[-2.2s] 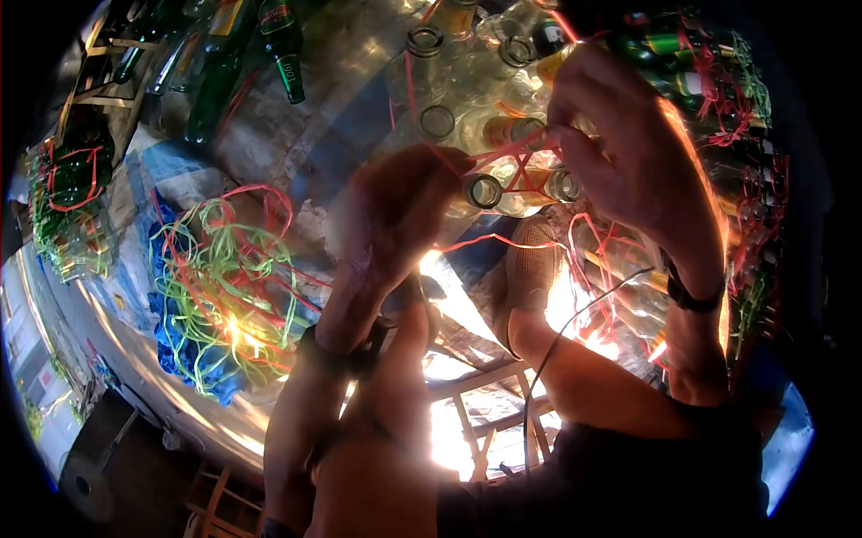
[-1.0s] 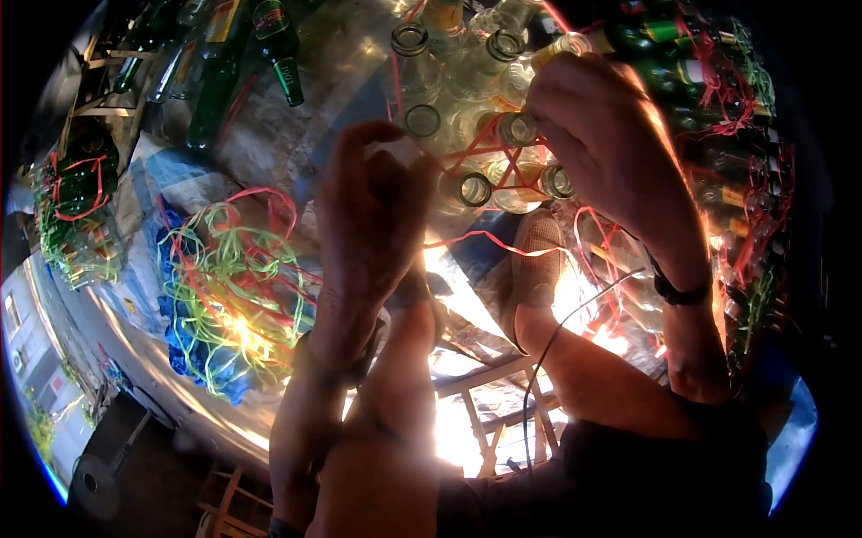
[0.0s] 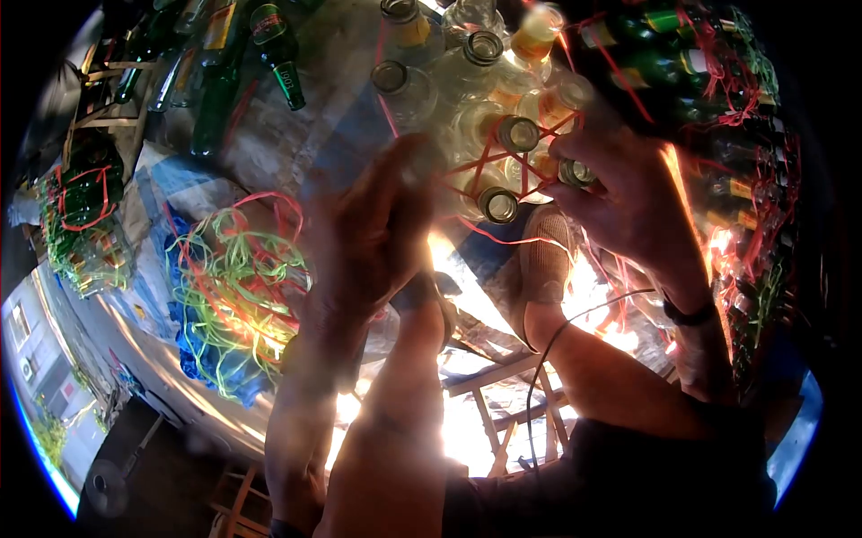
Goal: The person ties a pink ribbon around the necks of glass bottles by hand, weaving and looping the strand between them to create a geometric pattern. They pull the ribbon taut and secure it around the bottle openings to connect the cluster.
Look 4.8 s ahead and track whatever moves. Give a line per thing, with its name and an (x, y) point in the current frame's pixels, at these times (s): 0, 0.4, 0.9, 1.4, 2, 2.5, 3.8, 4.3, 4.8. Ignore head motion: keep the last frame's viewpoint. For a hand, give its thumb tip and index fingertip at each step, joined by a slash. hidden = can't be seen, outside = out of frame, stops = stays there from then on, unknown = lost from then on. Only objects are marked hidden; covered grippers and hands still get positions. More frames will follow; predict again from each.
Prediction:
bundle of clear glass bottles: (482, 108) (486, 108) (483, 94) (481, 97) (485, 95) (487, 88) (474, 96) stops
pink ribbon: (461, 168) (512, 204) (505, 199) (498, 191) (518, 179) (505, 177) (492, 182) (494, 183) (503, 186)
left hand: (427, 180)/(427, 134) (477, 214)/(479, 168) (470, 198)/(474, 158) (467, 197)/(471, 155) (480, 187)/(493, 176) (465, 119)/(460, 116) (436, 169)/(419, 163) (433, 167)/(438, 163) (449, 171)/(454, 164)
right hand: (553, 180)/(562, 151) (605, 157)/(583, 116) (541, 206)/(529, 123) (516, 195)/(529, 125) (529, 184)/(530, 120) (530, 186)/(526, 121) (589, 161)/(593, 112) (581, 163)/(594, 114) (588, 149)/(593, 108)

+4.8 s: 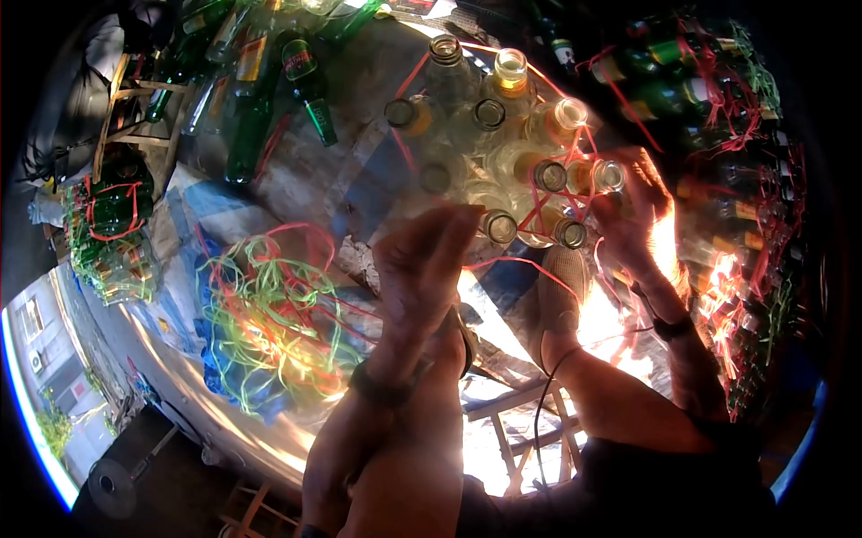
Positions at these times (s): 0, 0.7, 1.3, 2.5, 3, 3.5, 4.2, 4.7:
bundle of clear glass bottles: (498, 148) (514, 144) (515, 143) (504, 140) stops
pink ribbon: (520, 229) (531, 223) (526, 221) (509, 206) (524, 206) (532, 198) (543, 194) (539, 195)
left hand: (473, 215)/(478, 209) (521, 228)/(525, 209) (510, 229)/(516, 210) (499, 203)/(505, 214) (511, 212)/(514, 221) (514, 211)/(517, 219) (512, 217)/(518, 211) (510, 220)/(514, 225)
right hand: (597, 189)/(600, 151) (616, 153)/(606, 116) (657, 154)/(633, 125) (561, 195)/(517, 183) (565, 181)/(559, 174) (594, 156)/(608, 159) (611, 134)/(608, 123) (590, 123)/(596, 128)

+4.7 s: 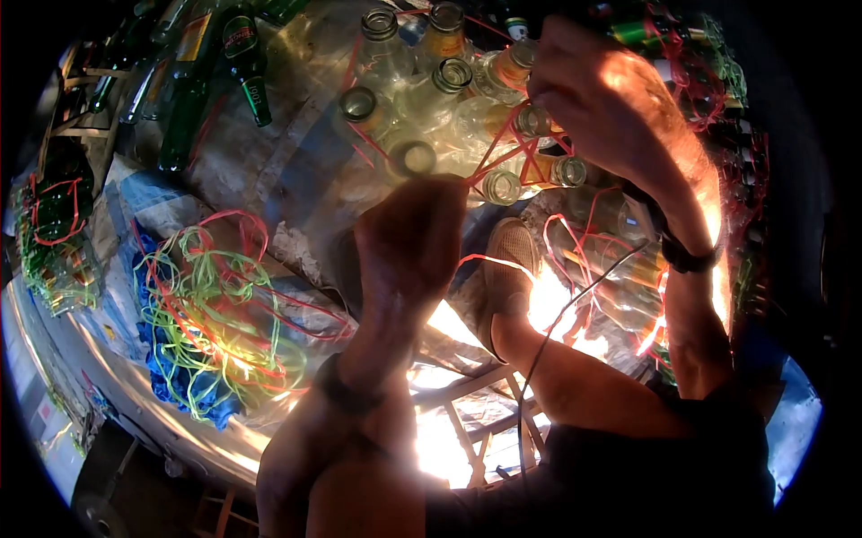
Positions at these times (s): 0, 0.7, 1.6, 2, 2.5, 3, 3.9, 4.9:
bundle of clear glass bottles: (455, 108) (455, 108) (444, 113) (440, 109) (447, 106) (441, 109) (460, 110) (462, 125)
pink ribbon: (488, 164) (468, 176) (448, 174) (456, 170) (457, 161) (438, 155) (449, 170) (447, 218)
left hand: (454, 193)/(459, 199) (433, 193)/(432, 188) (416, 185)/(412, 177) (418, 183)/(415, 176) (426, 120)/(422, 118) (401, 113)/(395, 109) (381, 140)/(370, 138) (425, 204)/(429, 194)
right hand: (547, 88)/(554, 93) (524, 182)/(524, 92) (487, 181)/(493, 130) (486, 180)/(493, 131) (485, 178)/(496, 136) (485, 179)/(497, 141) (525, 214)/(558, 148) (578, 147)/(581, 113)

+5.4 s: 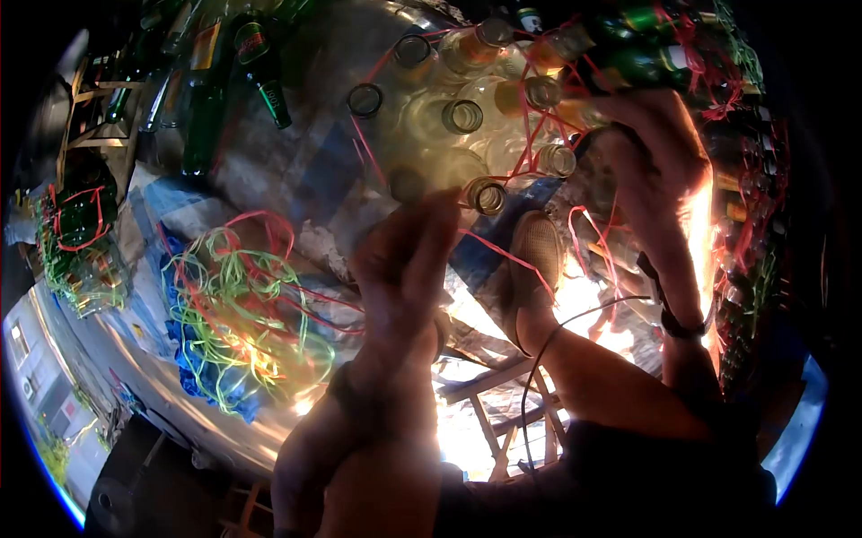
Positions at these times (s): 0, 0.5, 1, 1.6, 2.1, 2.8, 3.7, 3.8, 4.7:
bundle of clear glass bottles: (471, 124) (437, 103) stops
pink ribbon: (465, 202) (452, 190) (436, 186) (433, 186) (434, 183) (444, 172) (449, 152) (449, 150) (443, 155)
left hand: (451, 215)/(454, 191) (442, 206)/(446, 185) (437, 185)/(439, 193) (423, 177)/(426, 175) (429, 176)/(435, 174) (435, 181)/(443, 186) (433, 181)/(441, 187) (436, 179)/(443, 178) (432, 181)/(442, 195)
right hand: (626, 137)/(596, 91) (504, 179)/(473, 169) (494, 176)/(458, 175) (494, 171)/(451, 166) (498, 190)/(429, 164) (493, 140)/(488, 137) (477, 78)/(489, 64) (478, 72)/(490, 62) (464, 56)/(468, 63)

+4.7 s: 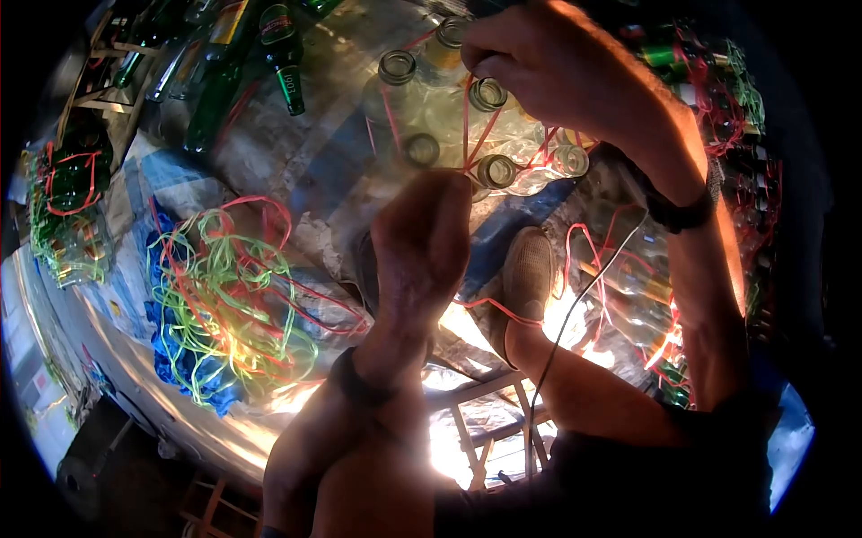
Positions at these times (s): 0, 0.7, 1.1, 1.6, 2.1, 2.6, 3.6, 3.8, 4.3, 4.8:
bundle of clear glass bottles: (474, 108) (474, 108) (464, 104) (469, 106) (472, 108) (464, 108) (491, 122) (486, 125) (487, 129) (489, 121)
pink ribbon: (471, 159) (454, 167) (442, 163) (445, 169) (451, 153) (436, 152) (445, 162) (449, 161) (454, 187) (514, 214)
left hand: (457, 182)/(463, 197) (427, 190)/(436, 184) (418, 187)/(425, 185) (413, 185)/(415, 179) (417, 115)/(420, 113) (401, 116)/(394, 118) (393, 129)/(399, 128) (396, 130)/(402, 129) (413, 171)/(415, 173) (497, 219)/(499, 215)
right hand: (504, 68)/(507, 75) (493, 99)/(489, 55) (475, 160)/(469, 105) (486, 152)/(472, 100) (483, 160)/(471, 85) (485, 158)/(470, 85) (547, 197)/(560, 142) (546, 192)/(558, 140) (572, 163)/(580, 120) (583, 93)/(562, 58)

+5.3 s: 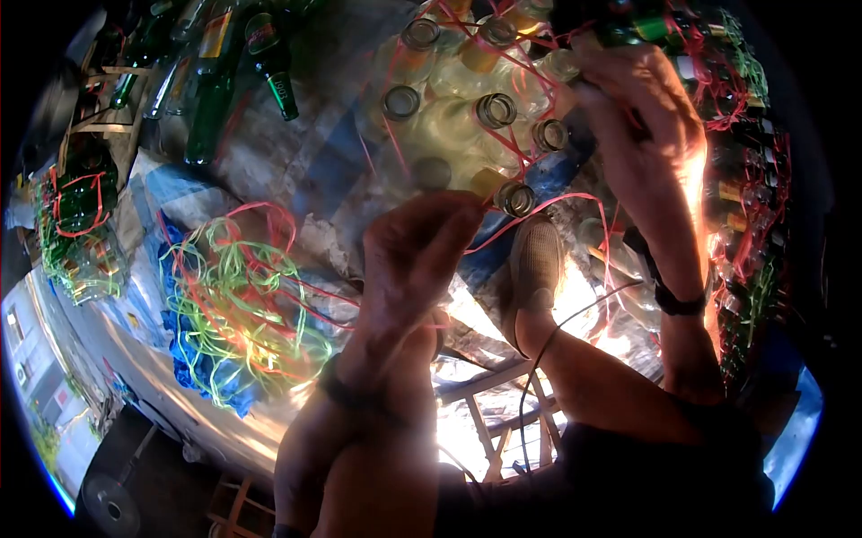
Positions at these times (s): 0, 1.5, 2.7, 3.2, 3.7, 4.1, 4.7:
pink ribbon: (490, 202) (443, 198) (453, 181) (477, 172) (474, 157) (468, 161) (460, 163)
left hand: (472, 208)/(478, 203) (429, 196)/(433, 209) (440, 194)/(440, 210) (450, 193)/(449, 206) (450, 195)/(442, 197) (444, 197)/(443, 201) (439, 196)/(438, 204)
right hand: (593, 85)/(575, 47) (506, 183)/(456, 186) (524, 172)/(476, 157) (547, 133)/(558, 119) (538, 101)/(553, 95) (521, 83)/(518, 72) (500, 70)/(493, 60)

